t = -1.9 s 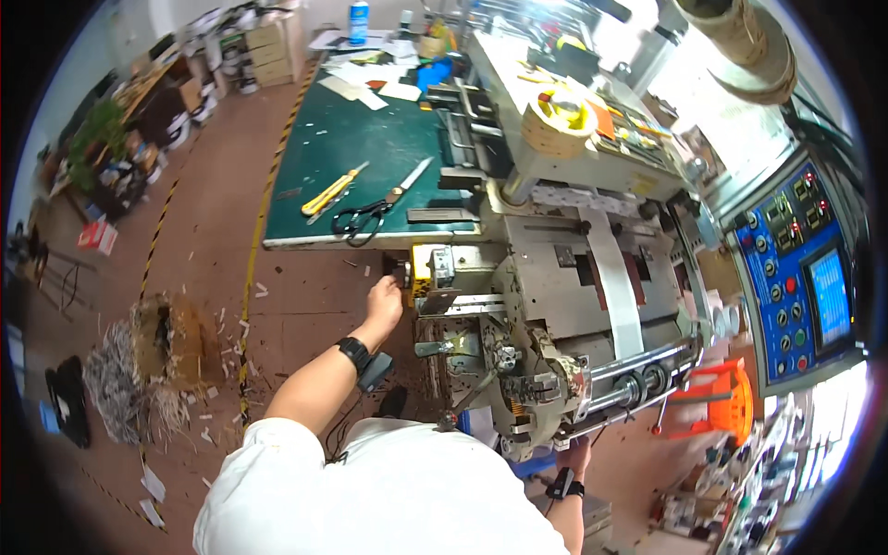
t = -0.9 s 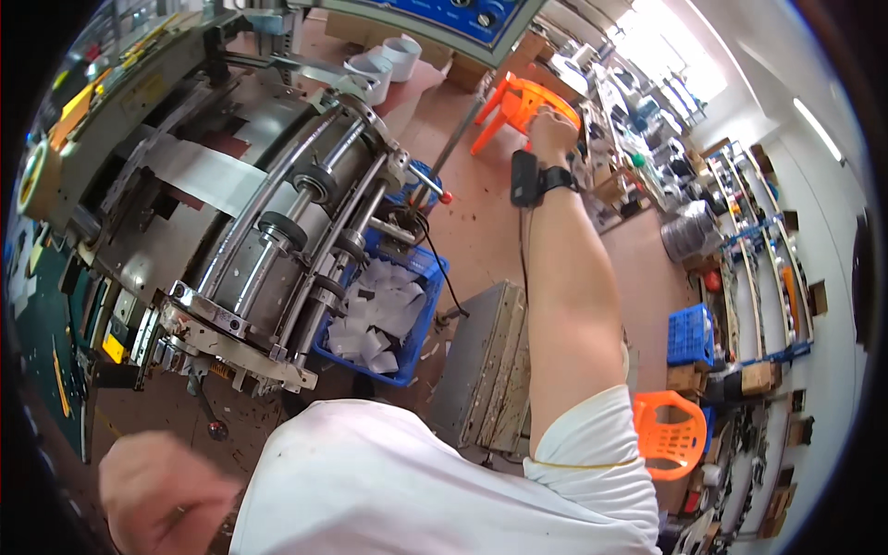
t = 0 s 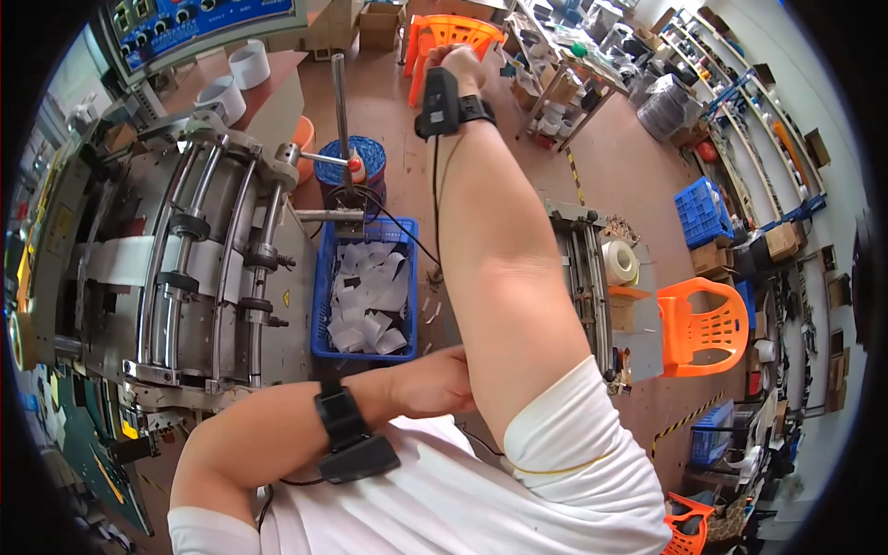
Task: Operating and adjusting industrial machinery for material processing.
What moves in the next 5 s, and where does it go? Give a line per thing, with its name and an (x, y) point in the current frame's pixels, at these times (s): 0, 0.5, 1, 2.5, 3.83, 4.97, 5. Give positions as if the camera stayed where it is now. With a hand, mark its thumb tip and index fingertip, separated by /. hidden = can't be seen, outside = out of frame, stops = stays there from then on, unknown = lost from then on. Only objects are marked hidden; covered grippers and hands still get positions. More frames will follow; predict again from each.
left hand: (510, 387)/(539, 363) (497, 434)/(513, 443) (512, 480)/(523, 458) (176, 437)/(169, 433) (173, 450)/(165, 447) (169, 441)/(162, 439) (170, 441)/(163, 438)
right hand: (455, 43)/(443, 44) (537, 48)/(524, 47) (489, 72)/(481, 81) (285, 224)/(286, 228) (135, 287)/(128, 266) (143, 275)/(136, 261) (143, 276)/(137, 262)

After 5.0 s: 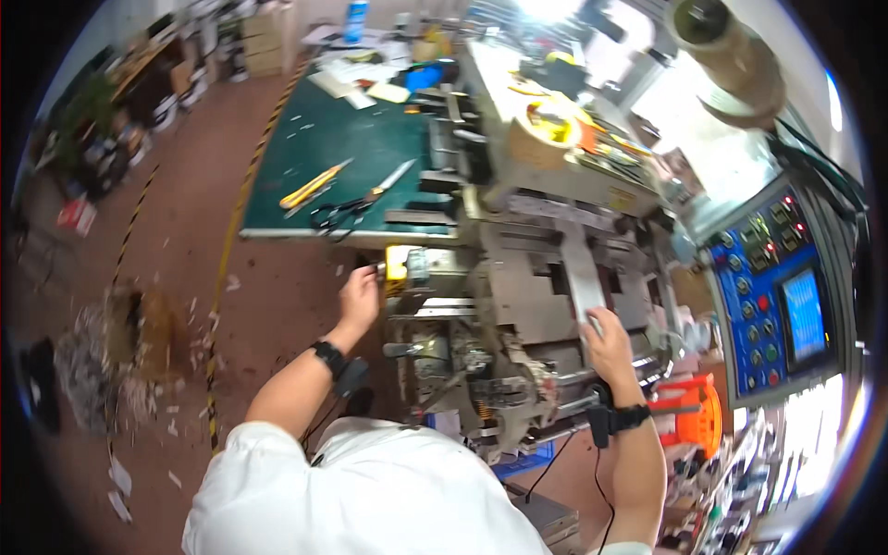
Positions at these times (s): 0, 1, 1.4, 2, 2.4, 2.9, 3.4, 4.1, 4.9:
left hand: (369, 281)/(370, 269) (353, 273)/(355, 265) (352, 259)/(356, 258) (344, 273)/(347, 264) (337, 233)/(329, 207) (344, 230)/(330, 205) (346, 206)/(328, 189) (359, 196)/(336, 167) (355, 200)/(329, 172)
right hand: (585, 326)/(591, 312) (649, 356)/(648, 343) (643, 416)/(641, 406) (622, 350)/(630, 334) (619, 371)/(628, 351) (625, 410)/(636, 395) (625, 426)/(636, 412) (618, 420)/(630, 407) (547, 422)/(569, 401)

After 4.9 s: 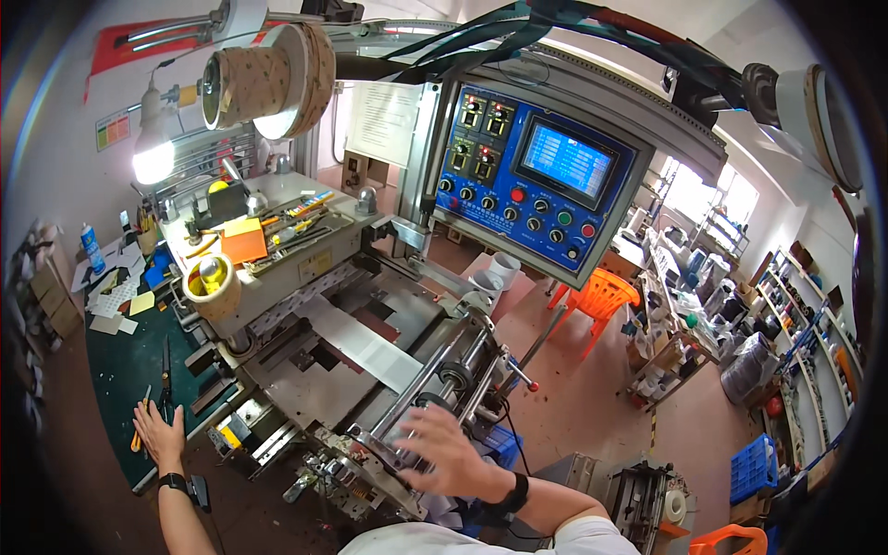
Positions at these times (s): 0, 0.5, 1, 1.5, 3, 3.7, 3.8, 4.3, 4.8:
black metal tweezers: (144, 439) (144, 439) (144, 439) (136, 427) (345, 464) (351, 468) (352, 471) (359, 469) (354, 410)
left hand: (176, 411)/(148, 403) (179, 413)/(150, 406) (173, 415)/(147, 403) (155, 440)/(145, 438) (340, 457)/(342, 450) (313, 454)/(321, 465) (306, 455)/(313, 466) (211, 437)/(225, 459) (155, 427)/(137, 418)
right hand: (408, 463)/(402, 438) (344, 491)/(332, 460) (352, 480)/(353, 455) (357, 479)/(360, 450) (352, 483)/(360, 488) (352, 488)/(341, 481) (351, 488)/(339, 480) (352, 489)/(339, 477) (342, 415)/(340, 404)

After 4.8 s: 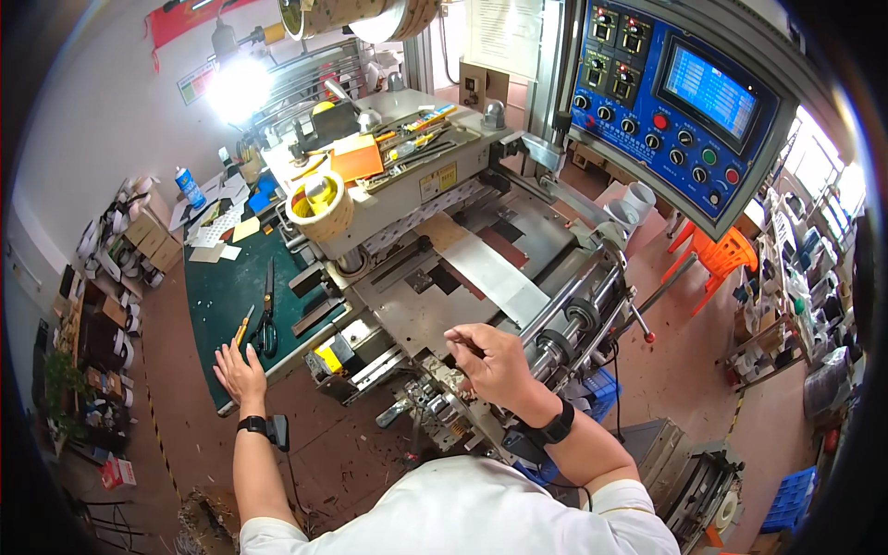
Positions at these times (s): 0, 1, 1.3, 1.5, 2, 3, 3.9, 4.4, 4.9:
black metal tweezers: (469, 347) (446, 346) (447, 347) (446, 346) (457, 349) (483, 346) (511, 334) (565, 317) (600, 267)
left hand: (249, 348)/(230, 341) (235, 344)/(215, 344) (235, 343)/(216, 343) (234, 344)/(214, 345) (238, 347)/(218, 347) (281, 395)/(273, 382) (380, 408)/(385, 402) (345, 392)/(339, 384) (322, 404)/(320, 397)
right hand: (453, 346)/(452, 333) (441, 351)/(439, 335) (442, 354)/(440, 338) (441, 357)/(439, 342) (445, 351)/(445, 337) (466, 348)/(465, 338) (494, 335)/(492, 328) (553, 318)/(552, 303) (593, 273)/(593, 257)

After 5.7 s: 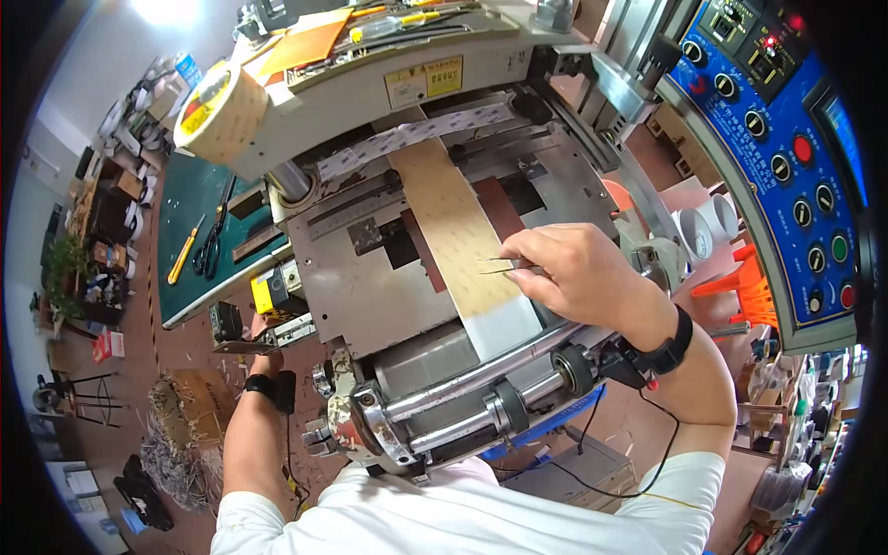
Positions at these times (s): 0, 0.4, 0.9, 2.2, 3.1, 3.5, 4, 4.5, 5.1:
black metal tweezers: (509, 264) (515, 264) (490, 277) (478, 295) (481, 295) (480, 292) (480, 290) (480, 298) (454, 356)
left hand: (272, 311)/(276, 304) (274, 323)/(276, 315) (265, 375)/(276, 383) (424, 344)/(455, 293) stops
right hand: (520, 272)/(514, 254) (521, 273)/(519, 257) (505, 280)/(512, 267) (490, 304)/(498, 300) (491, 299)/(496, 296) (493, 297)/(498, 294) (494, 294)/(498, 290) (491, 299)/(502, 301) (448, 331)/(445, 334)

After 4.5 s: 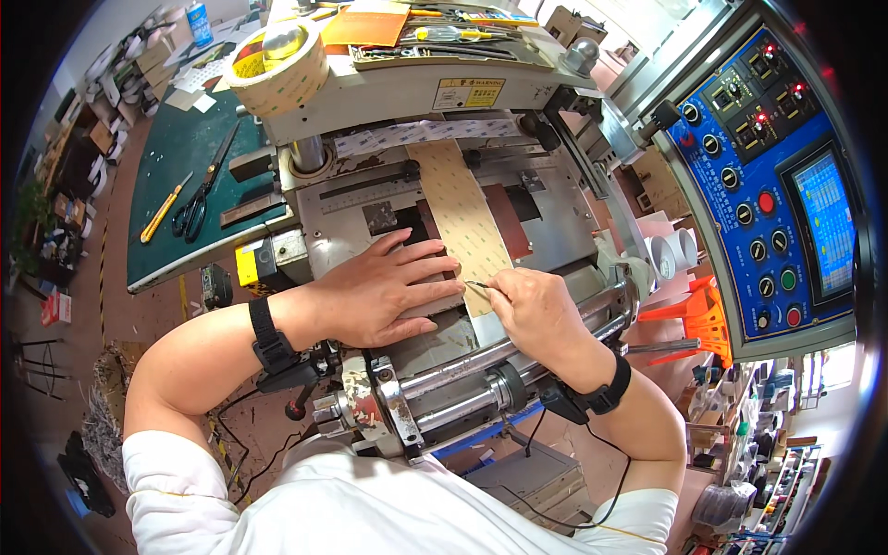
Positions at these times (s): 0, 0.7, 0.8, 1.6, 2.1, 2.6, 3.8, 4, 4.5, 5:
black metal tweezers: (481, 289) (470, 335) (447, 344) (389, 367) (396, 367) (394, 340) (388, 335) (397, 339) (428, 336) (428, 334)
small translucent die-cut piece: hidden (453, 290) (443, 294) (410, 299) (382, 284) (375, 317) (377, 318) (382, 315) (384, 335) (389, 334)
right hand: (492, 291)/(500, 294) (469, 311)/(460, 315) (445, 325)/(435, 324) (397, 333)/(388, 327) (390, 347)/(390, 330) (387, 344)/(396, 324) (385, 341)/(392, 324) (391, 338)/(396, 323) (395, 336)/(393, 334) (400, 335)/(400, 341)

